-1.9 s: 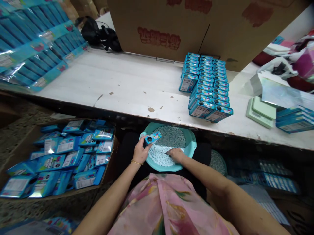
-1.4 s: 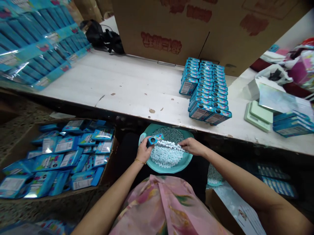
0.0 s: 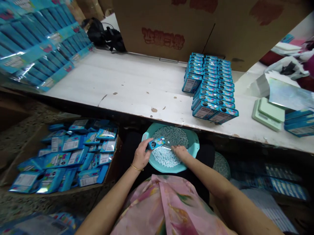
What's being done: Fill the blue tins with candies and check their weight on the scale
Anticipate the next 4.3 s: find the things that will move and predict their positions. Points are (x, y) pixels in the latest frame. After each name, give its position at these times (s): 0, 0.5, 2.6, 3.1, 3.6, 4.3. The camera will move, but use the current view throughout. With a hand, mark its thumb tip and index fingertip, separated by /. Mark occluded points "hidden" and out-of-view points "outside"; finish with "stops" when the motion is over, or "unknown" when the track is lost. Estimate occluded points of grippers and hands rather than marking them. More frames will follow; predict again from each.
metal scoop: (167, 148) (173, 149) hidden (168, 149) (171, 150) (180, 138)
blue candy tin: (156, 144) (152, 141) hidden (188, 92) stops
blue candy tin: (108, 146) (108, 146) (106, 147) (109, 150) (129, 155) (136, 157)
left hand: (152, 148)/(153, 139) (149, 148)/(148, 139) (102, 149)/(97, 148) (101, 160)/(100, 151) (125, 158)/(123, 147) (133, 164)/(126, 143)
right hand: (176, 150)/(172, 149) (184, 151)/(180, 152) unknown

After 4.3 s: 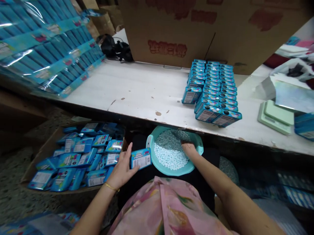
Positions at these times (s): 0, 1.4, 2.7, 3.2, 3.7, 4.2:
metal scoop: (184, 142) (177, 148) hidden (177, 150) (176, 150) (169, 153)
blue candy tin: (141, 159) (164, 144) (158, 141) (164, 143) (166, 145) (162, 142)
left hand: (138, 165)/(132, 145) (163, 150)/(163, 141) (159, 146)/(156, 139) (161, 148)/(162, 139) (163, 150)/(165, 142) (162, 147)/(160, 140)
right hand: (183, 147)/(181, 146) (190, 149)/(186, 151) unknown

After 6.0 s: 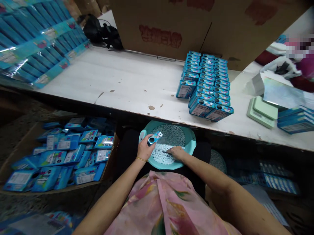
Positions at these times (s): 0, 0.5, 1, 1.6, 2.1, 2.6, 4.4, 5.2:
metal scoop: (168, 151) (172, 145) (171, 145) (168, 142) (169, 143) (169, 143) hidden (174, 138)
blue candy tin: (155, 138) (157, 139) (159, 141) (159, 137) (183, 94) stops
blue candy tin: (104, 142) (104, 142) (104, 142) (104, 142) (104, 142) (105, 141) (123, 144) (155, 135)
left hand: (155, 142)/(154, 135) (155, 144)/(155, 136) (156, 146)/(157, 138) (156, 140)/(160, 131) (107, 141)/(98, 137) (105, 142)/(97, 143) (128, 148)/(122, 137) (157, 140)/(154, 133)
right hand: (172, 153)/(168, 153) (180, 147)/(176, 149) (182, 146)/(178, 149) (173, 143)/(169, 131) (185, 92)/(183, 88) (175, 138)/(172, 135) unknown

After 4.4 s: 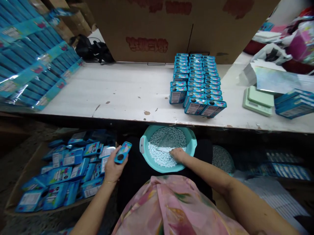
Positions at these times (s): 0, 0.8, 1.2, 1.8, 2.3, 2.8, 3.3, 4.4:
metal scoop: hidden (172, 140) (169, 144) (168, 146) (170, 150) (165, 147) (169, 144) (165, 146)
blue candy tin: (123, 153) (153, 140) (161, 143) (153, 140) (152, 139) (159, 142) (153, 140) (158, 143)
left hand: (128, 156)/(121, 147) (156, 144)/(153, 137) (160, 147)/(160, 140) (156, 144)/(152, 138) (155, 143)/(151, 138) (157, 148)/(157, 139) (155, 144)/(151, 138) (156, 148)/(156, 139)

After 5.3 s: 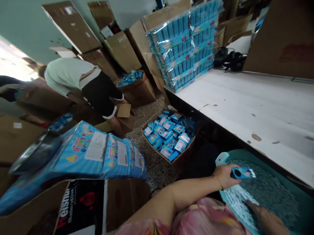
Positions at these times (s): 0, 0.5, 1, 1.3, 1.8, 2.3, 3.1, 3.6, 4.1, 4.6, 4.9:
metal scoop: (250, 209) (258, 203) (267, 196) (273, 201) (269, 199) (269, 198) (259, 193) (259, 193) (255, 186) (247, 189) (263, 186)
blue candy tin: (243, 174) (248, 176) (242, 176) (242, 178) (242, 178) (238, 176) (262, 163) outside outside stops
blue candy tin: (181, 146) (181, 146) (181, 146) (181, 146) (181, 146) (181, 146) (181, 146) (181, 144) (184, 137) (234, 166) (220, 161)
left hand: (243, 182)/(241, 168) (246, 185)/(243, 170) (242, 187)/(246, 176) (241, 182)/(247, 174) (237, 181)/(248, 175) (234, 176)/(249, 175) (241, 165)/(235, 146) (182, 145)/(179, 141) (190, 140)/(187, 135) (237, 173)/(232, 158) (228, 165)/(221, 154)

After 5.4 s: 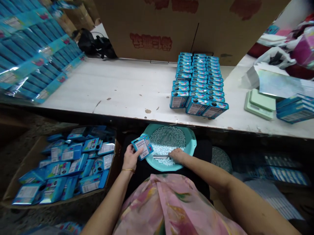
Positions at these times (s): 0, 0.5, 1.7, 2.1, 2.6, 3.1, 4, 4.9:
metal scoop: (161, 156) (172, 155) (169, 144) (177, 141) (168, 154) (169, 146) (174, 141) (169, 145)
blue candy tin: (142, 146) (142, 147) (156, 144) (155, 141) (149, 141) (153, 140) stops
left hand: (143, 148)/(137, 143) (143, 148)/(137, 143) (155, 148)/(158, 140) (152, 147)/(152, 139) (149, 145)/(144, 138) (152, 145)/(150, 138) stops
right hand: (173, 156)/(172, 156) (176, 155)/(174, 156) (180, 144)/(179, 148) (188, 144)/(185, 146) (174, 156)/(170, 156) (182, 147)/(178, 148) (182, 145)/(179, 145) (183, 145)/(176, 149)

